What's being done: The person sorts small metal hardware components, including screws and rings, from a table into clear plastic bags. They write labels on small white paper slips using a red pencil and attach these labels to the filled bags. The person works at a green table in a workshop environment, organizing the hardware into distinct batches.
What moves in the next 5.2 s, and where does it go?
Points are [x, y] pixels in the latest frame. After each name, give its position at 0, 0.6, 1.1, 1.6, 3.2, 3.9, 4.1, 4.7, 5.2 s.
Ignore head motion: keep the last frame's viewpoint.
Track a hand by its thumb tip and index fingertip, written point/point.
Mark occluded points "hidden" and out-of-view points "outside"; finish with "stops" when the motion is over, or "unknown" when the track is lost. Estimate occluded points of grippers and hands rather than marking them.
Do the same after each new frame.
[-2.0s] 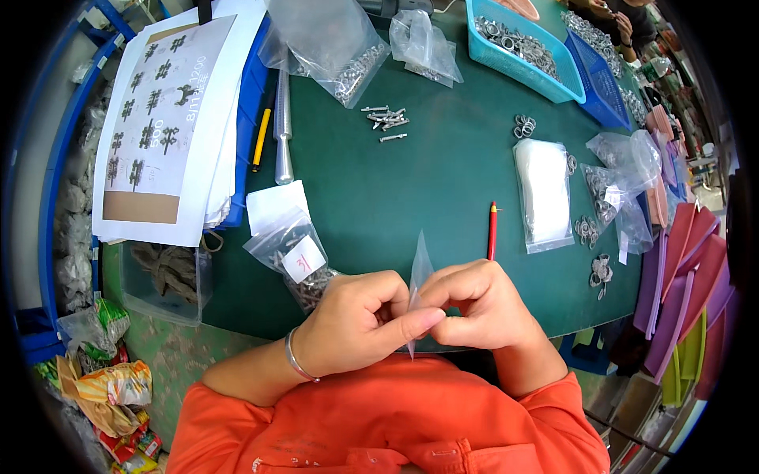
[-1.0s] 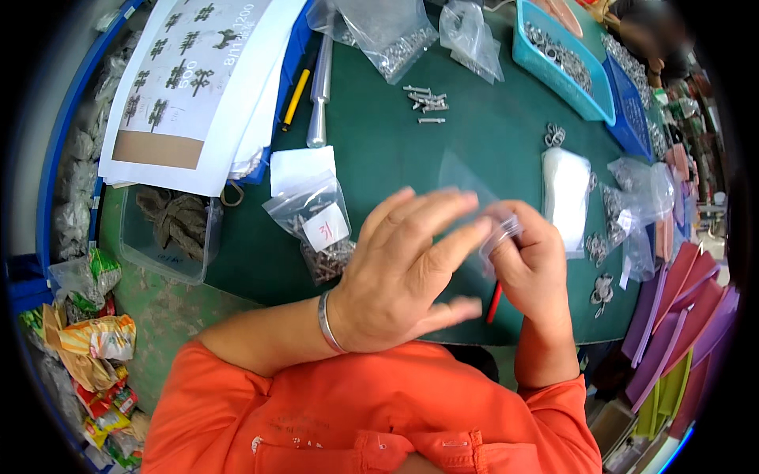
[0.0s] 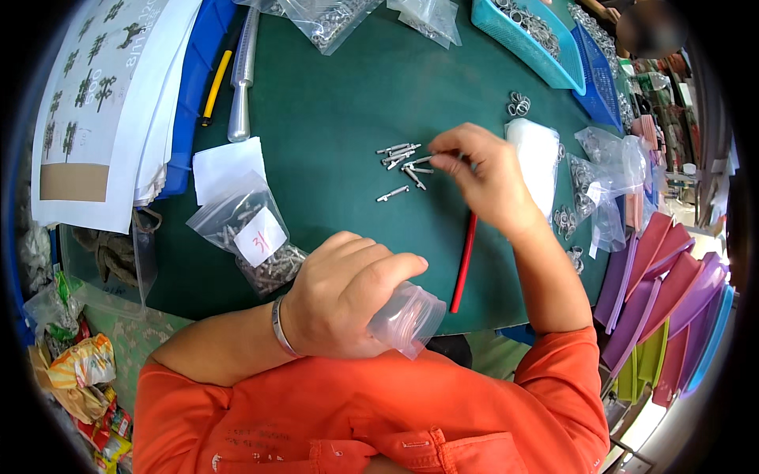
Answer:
small clear zip bag: [407, 318] [407, 328] [408, 331] [411, 329] [310, 247] [410, 194] [410, 191] [400, 189] [394, 186]
bunch of metal screws: [402, 162] [402, 165] [402, 188] [401, 185] hidden [483, 164] [499, 181] [410, 192] [401, 186]
left hand: [409, 298]/[422, 259] [411, 305]/[425, 275] [414, 305]/[428, 281] [415, 305]/[427, 280] [371, 236]/[369, 200] [414, 212]/[402, 176] [418, 213]/[398, 178] [424, 212]/[397, 175] [421, 209]/[391, 166]
right hand: [438, 162]/[437, 150] [436, 199]/[434, 188] [415, 216]/[410, 207] [419, 165]/[417, 153] [386, 208]/[401, 204] [500, 105]/[486, 115] [538, 110]/[518, 128] [527, 139]/[499, 126] [440, 205]/[446, 201]

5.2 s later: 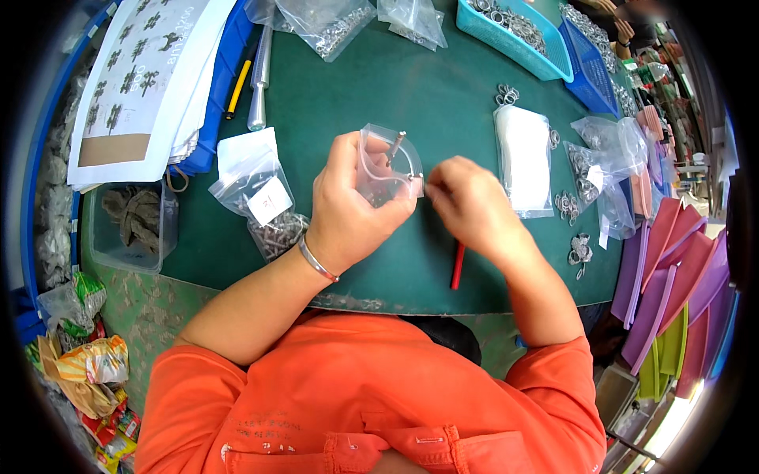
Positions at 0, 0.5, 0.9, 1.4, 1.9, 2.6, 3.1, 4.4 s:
bunch of metal screws: [394, 167] [398, 159] [388, 173] [376, 190] [365, 206] [382, 194] [382, 194] hidden
left hand: [411, 183]/[381, 145] [415, 184]/[376, 144] [415, 188]/[380, 147] [421, 195]/[381, 146] [202, 181]/[158, 156] [94, 301]/[72, 287] [87, 54]/[82, 45] outside
right hand: [433, 185]/[438, 181] [426, 148]/[425, 134] [411, 151]/[414, 142] [416, 169]/[417, 149] [414, 133]/[413, 127] [309, 108]/[312, 86] [326, 81]/[333, 53] [337, 115]/[336, 90]

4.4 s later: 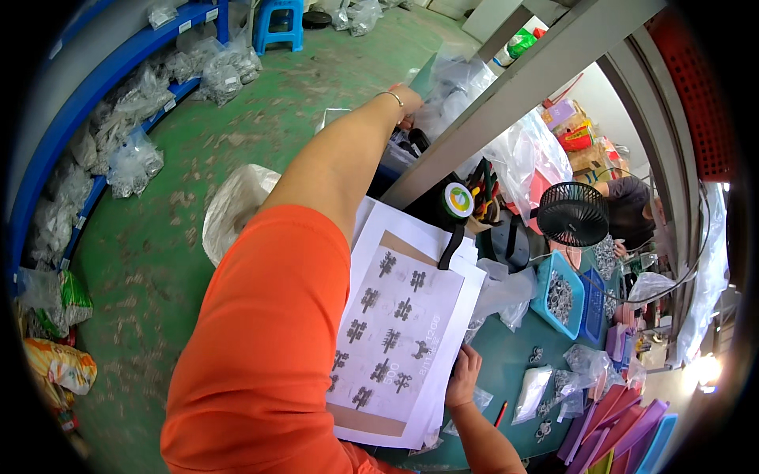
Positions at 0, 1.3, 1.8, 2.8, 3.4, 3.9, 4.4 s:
left hand: [425, 106]/[416, 106] [405, 112]/[406, 111] [407, 106]/[404, 104] [362, 72]/[367, 68] [293, 28]/[289, 27] [231, 24]/[230, 29] [295, 63]/[289, 66]
right hand: [447, 363]/[454, 349] [442, 369]/[451, 354] [440, 370]/[449, 355] [430, 362]/[441, 348] [428, 358]/[439, 343] [430, 360]/[440, 347] [438, 364]/[447, 347]

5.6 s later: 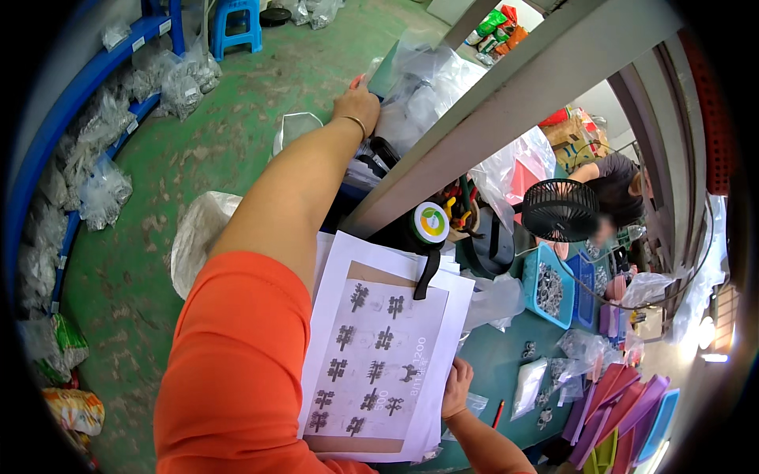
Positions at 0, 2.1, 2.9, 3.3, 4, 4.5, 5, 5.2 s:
red pencil: [498, 414] [498, 414] [516, 438] [472, 441] [491, 429] [488, 450] [502, 446] [501, 446]
white paper slip: hidden outside [462, 430] [459, 433] [458, 430] [474, 449] [469, 439] [471, 440]
left hand: [366, 107]/[364, 105] [450, 466]/[427, 454] [458, 437]/[467, 426] [453, 434]/[454, 430] [461, 432]/[456, 428] [464, 452]/[474, 452] [447, 462]/[464, 448] [449, 460]/[465, 449]
right hand: [436, 377]/[442, 362] [476, 373]/[473, 366] [505, 432]/[511, 430] [466, 438]/[474, 437] [488, 426]/[497, 424] [477, 455]/[487, 447] [481, 441]/[484, 442] [479, 438]/[485, 442]

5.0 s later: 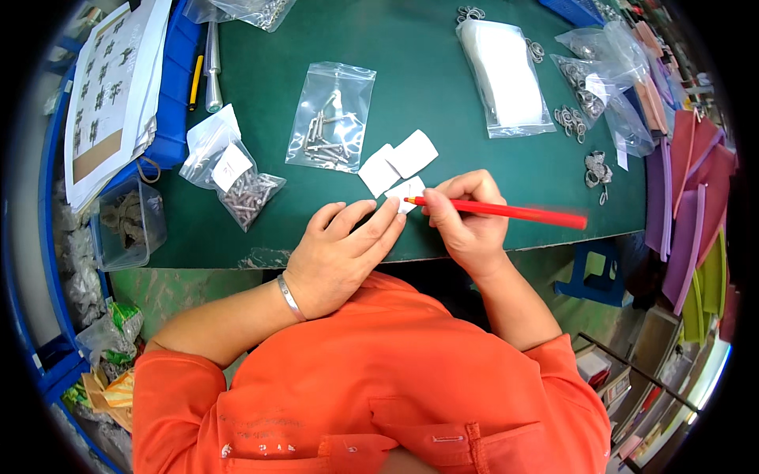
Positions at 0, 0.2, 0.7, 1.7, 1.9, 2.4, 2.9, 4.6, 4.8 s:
red pencil: [496, 211] [495, 213] [484, 222] [382, 193] [379, 182] [376, 174] [360, 157] [390, 141] [401, 159]
left hand: [378, 255]/[398, 217] [376, 249]/[402, 218] [375, 251]/[401, 223] [389, 256]/[398, 235] [390, 253]/[401, 235] [390, 256]/[405, 232] [388, 254]/[404, 229] [388, 249]/[396, 230] [384, 246]/[397, 228]
right hand: [424, 191]/[443, 198] [427, 189]/[448, 201] [421, 201]/[439, 197] [371, 181]/[361, 172] [371, 170]/[362, 161] [367, 161]/[359, 154] [353, 139]/[344, 129] [381, 138]/[369, 129] [374, 147]/[366, 127]

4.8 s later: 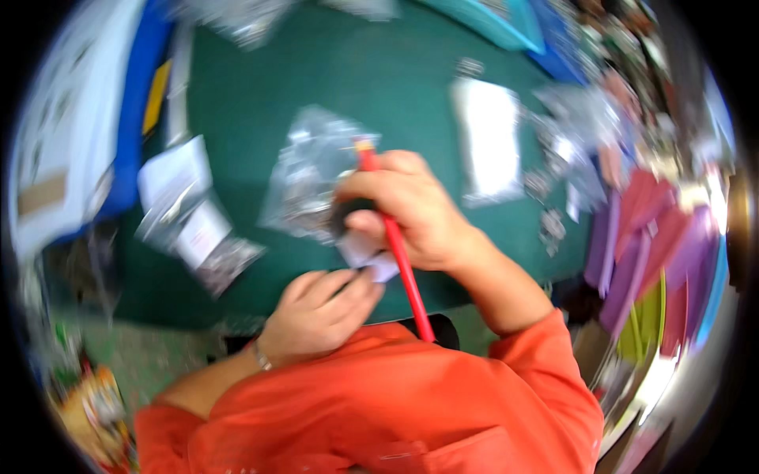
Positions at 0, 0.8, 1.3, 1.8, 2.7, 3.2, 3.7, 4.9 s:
red pencil: [395, 241] [563, 262] [632, 174] [656, 100] [645, 101] [563, 266] [545, 263] [388, 253]
small metal ring: hidden [559, 238] [641, 141] [663, 80] [649, 78] [569, 245] [546, 243] hidden
left hand: [357, 304]/[370, 289] [338, 305]/[362, 286] [340, 308]/[364, 287] [343, 306]/[366, 285] [343, 311]/[366, 288] [335, 304]/[359, 284] [337, 303]/[362, 283] [360, 309]/[371, 286]
right hand: [361, 215]/[355, 195] [556, 241]/[565, 245] [647, 140]/[655, 146] [663, 81]/[673, 85] [655, 85]/[659, 86] [572, 249]/[577, 252] [549, 248]/[556, 250] [361, 236]/[365, 232]

